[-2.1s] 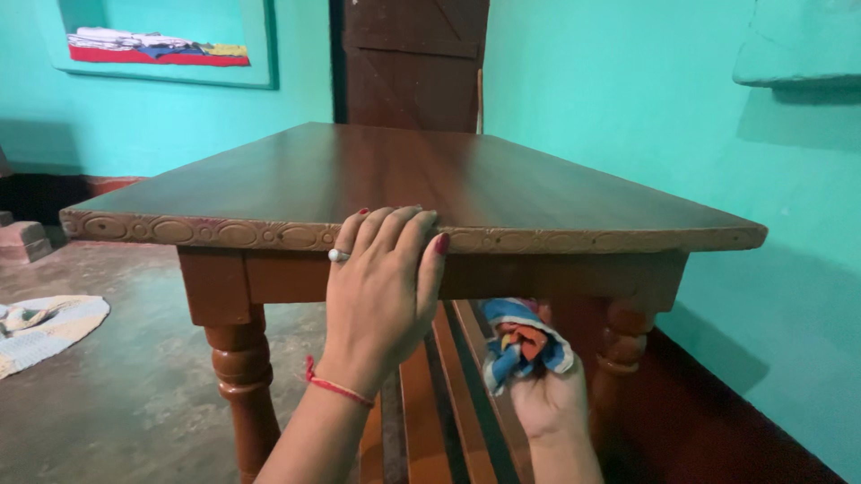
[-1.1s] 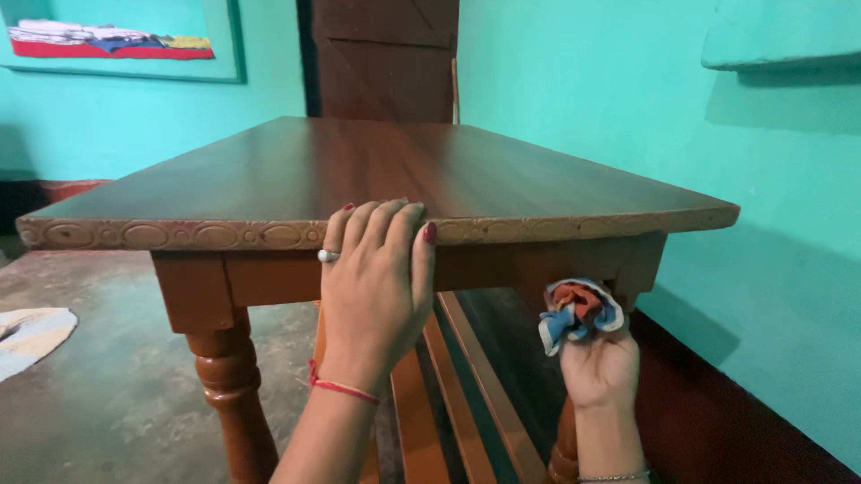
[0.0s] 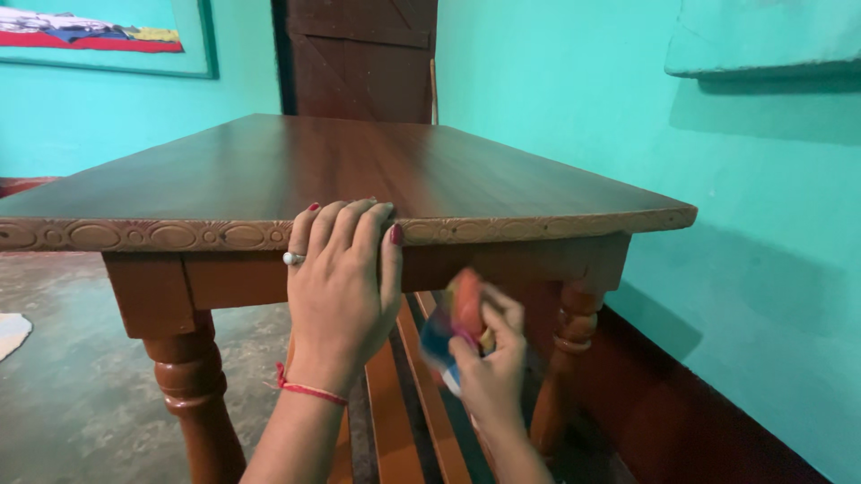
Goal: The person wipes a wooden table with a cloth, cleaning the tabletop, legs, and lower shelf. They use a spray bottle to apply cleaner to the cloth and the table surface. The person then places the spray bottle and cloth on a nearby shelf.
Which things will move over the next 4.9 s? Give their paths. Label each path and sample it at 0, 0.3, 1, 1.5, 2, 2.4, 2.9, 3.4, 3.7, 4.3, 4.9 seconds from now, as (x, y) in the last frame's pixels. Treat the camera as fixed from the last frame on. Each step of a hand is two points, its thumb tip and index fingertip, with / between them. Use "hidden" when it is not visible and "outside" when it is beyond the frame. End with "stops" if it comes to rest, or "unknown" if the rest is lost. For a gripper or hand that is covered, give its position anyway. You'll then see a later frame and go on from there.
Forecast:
multicolored cleaning cloth: (457, 325) (540, 302) (376, 340) (263, 350) (237, 391) (244, 434) (211, 443) outside outside outside hidden
left hand: (394, 230)/(386, 208) (402, 235)/(391, 206) (293, 244)/(285, 204) (201, 244)/(194, 226) (208, 256)/(174, 221) (209, 259)/(163, 217) (134, 424)/(77, 376) outside/(160, 446) outside/(175, 448) outside/(199, 451) outside
right hand: (455, 337)/(466, 294) (520, 318)/(557, 284) (372, 368)/(376, 314) (275, 392)/(246, 339) (237, 396)/(235, 337) (237, 464)/(232, 422) outside/(198, 442) outside outside outside outside

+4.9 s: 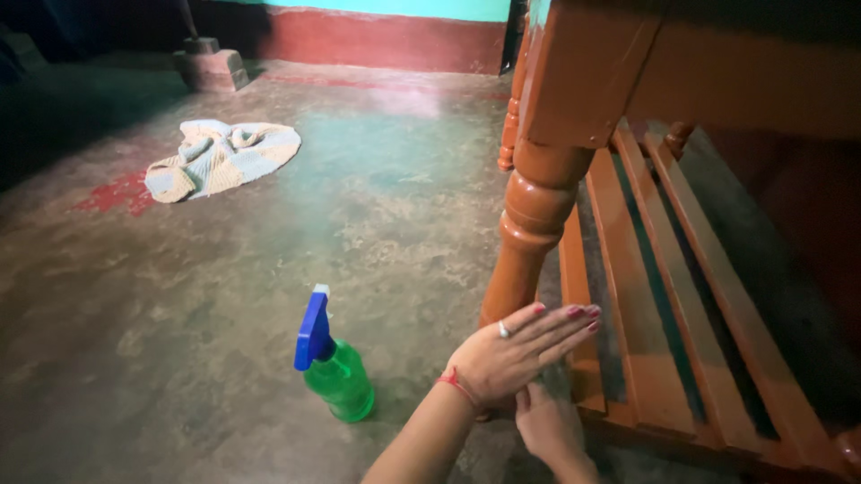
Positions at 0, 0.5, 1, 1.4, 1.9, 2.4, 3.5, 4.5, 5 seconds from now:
multicolored cleaning cloth: hidden hidden hidden hidden (519, 450) hidden (505, 315) (575, 351) (553, 321)
left hand: (539, 355)/(584, 323) (506, 363)/(524, 338) (508, 379)/(525, 349) (509, 383)/(530, 349) (516, 396)/(524, 356) (509, 370)/(537, 336) (510, 375)/(528, 348) (515, 367)/(520, 342) (522, 395)/(515, 356)
right hand: (520, 389)/(526, 377) (492, 361)/(505, 322) (495, 372)/(508, 333) (498, 390)/(504, 373) (518, 415)/(511, 397) (489, 380)/(503, 342) (484, 339)/(494, 321) (545, 389)/(546, 343) (524, 338)/(527, 315)

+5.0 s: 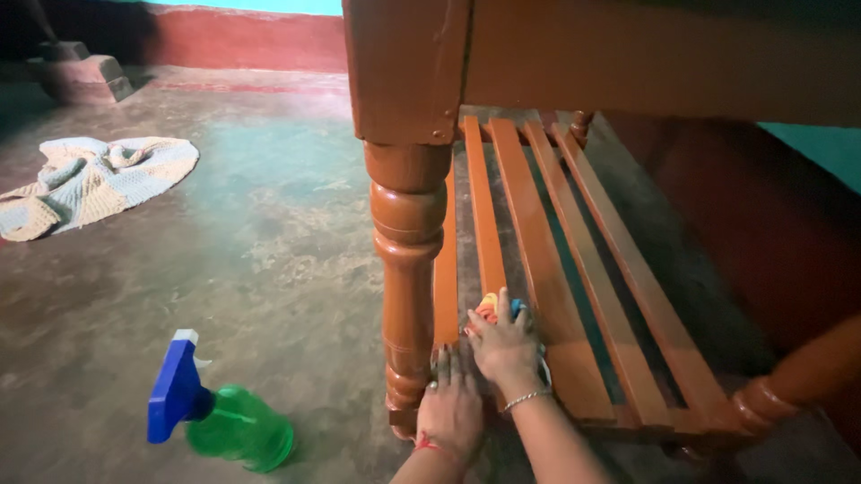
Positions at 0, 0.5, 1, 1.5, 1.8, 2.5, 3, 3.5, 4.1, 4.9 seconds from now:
multicolored cleaning cloth: (498, 315) (496, 324) (513, 354) (562, 334) (548, 297) (542, 302) (541, 332) (535, 296) (527, 276) (558, 367)
left hand: (471, 392)/(462, 353) (474, 389)/(465, 356) (478, 373)/(474, 344) (500, 353)/(496, 320) (514, 370)/(496, 330) (512, 373)/(492, 329) (505, 366)/(486, 324) (509, 368)/(488, 325) (507, 359)/(485, 319) (509, 369)/(486, 326)
right hand: (470, 334)/(472, 311) (480, 350)/(483, 326) (509, 388)/(496, 364) (535, 358)/(528, 327) (512, 314)/(516, 279) (519, 310)/(540, 282) (520, 358)/(537, 315) (511, 311)/(521, 270) (505, 289)/(524, 258) (550, 382)/(547, 340)

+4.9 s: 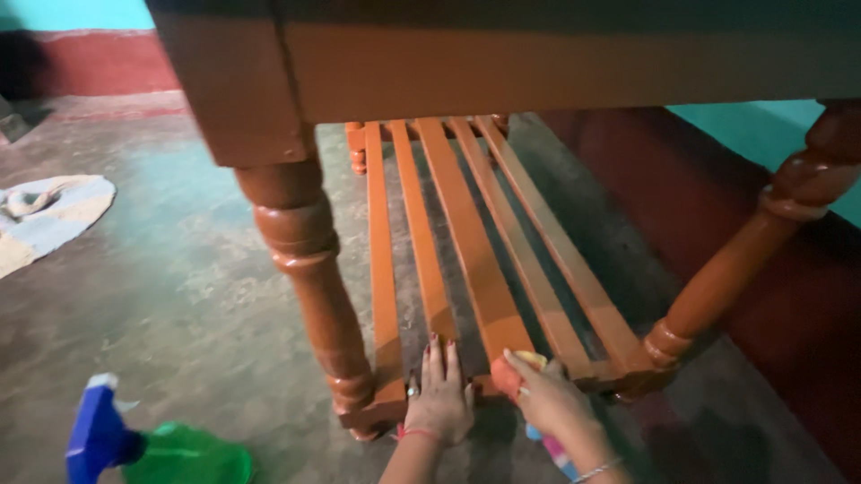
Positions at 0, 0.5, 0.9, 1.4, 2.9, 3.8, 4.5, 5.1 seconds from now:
multicolored cleaning cloth: (522, 376) (553, 325) (525, 281) (541, 319) (579, 273) (512, 152) (496, 146) (540, 197)
left hand: (472, 388)/(445, 344) (497, 383)/(467, 344) (513, 398)/(504, 353) (513, 398)/(506, 356) (503, 328)/(492, 298) (470, 223)/(464, 196) (468, 229)/(464, 202) (476, 236)/(463, 213)
right hand: (516, 394)/(509, 350) (540, 342)/(542, 303) (513, 300)/(503, 263) (532, 342)/(525, 300) (571, 289)/(574, 249) (511, 160)/(508, 136) (499, 150)/(507, 144) (536, 215)/(539, 191)

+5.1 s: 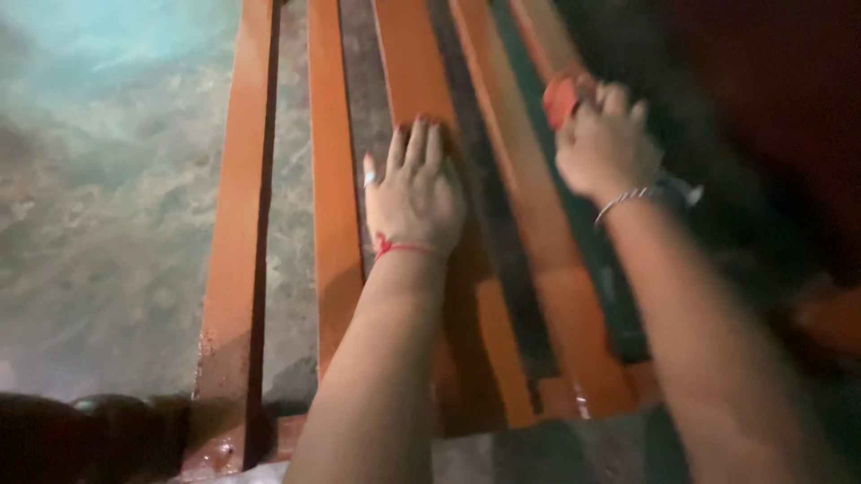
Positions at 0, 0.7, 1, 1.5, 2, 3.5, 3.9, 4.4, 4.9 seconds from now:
multicolored cleaning cloth: (576, 101) (629, 343) (648, 398) outside (604, 437) (449, 445) (481, 458) (403, 407) (399, 408)
left hand: (443, 166)/(430, 120) (464, 423)/(460, 361) (460, 466)/(451, 390) outside/(459, 399) (478, 481)/(461, 394) (393, 471)/(391, 401) (364, 462)/(363, 401) (357, 465)/(362, 404) (357, 469)/(366, 413)
right hand: (562, 133)/(577, 90) (614, 371)/(620, 324) (632, 438)/(628, 380) outside (631, 427)/(679, 412) (429, 454)/(456, 428) (485, 440)/(530, 433) (334, 458)/(356, 428) (332, 481)/(347, 428)

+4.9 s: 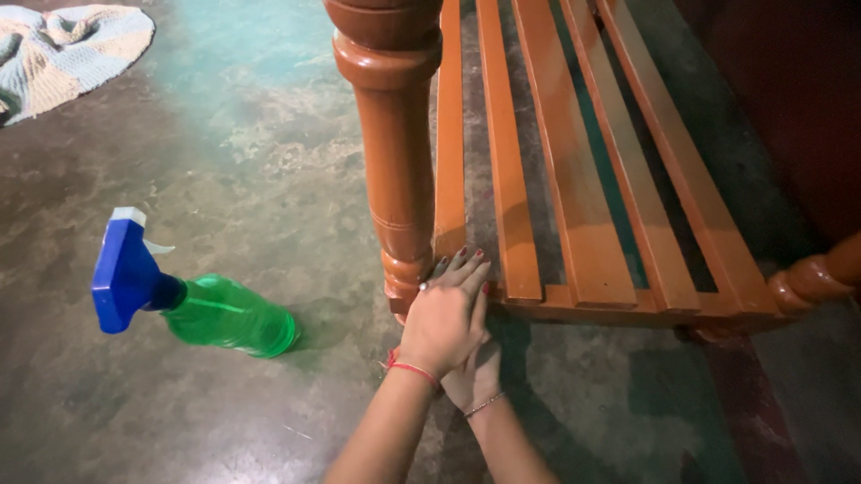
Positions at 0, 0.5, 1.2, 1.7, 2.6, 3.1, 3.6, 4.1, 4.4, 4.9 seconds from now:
multicolored cleaning cloth: (484, 290) (504, 335) (504, 335) (606, 336) (638, 334) (671, 340) (685, 337) (688, 324) (671, 339) outside
left hand: (482, 292)/(485, 263) (483, 291)/(484, 257) (489, 283)/(485, 250) (557, 281)/(533, 233) (646, 319)/(625, 252) (648, 319)/(623, 253) (645, 317)/(620, 249) (639, 318)/(617, 251) (638, 323)/(618, 260) (819, 258)/(754, 249)
right hand: (435, 336)/(443, 306) (539, 319)/(522, 305) (557, 319)/(535, 302) (672, 312)/(651, 290) (713, 316)/(685, 293) (725, 322)/(713, 307) (726, 316)/(722, 315) (701, 316)/(726, 302) (689, 326)/(709, 312) outside

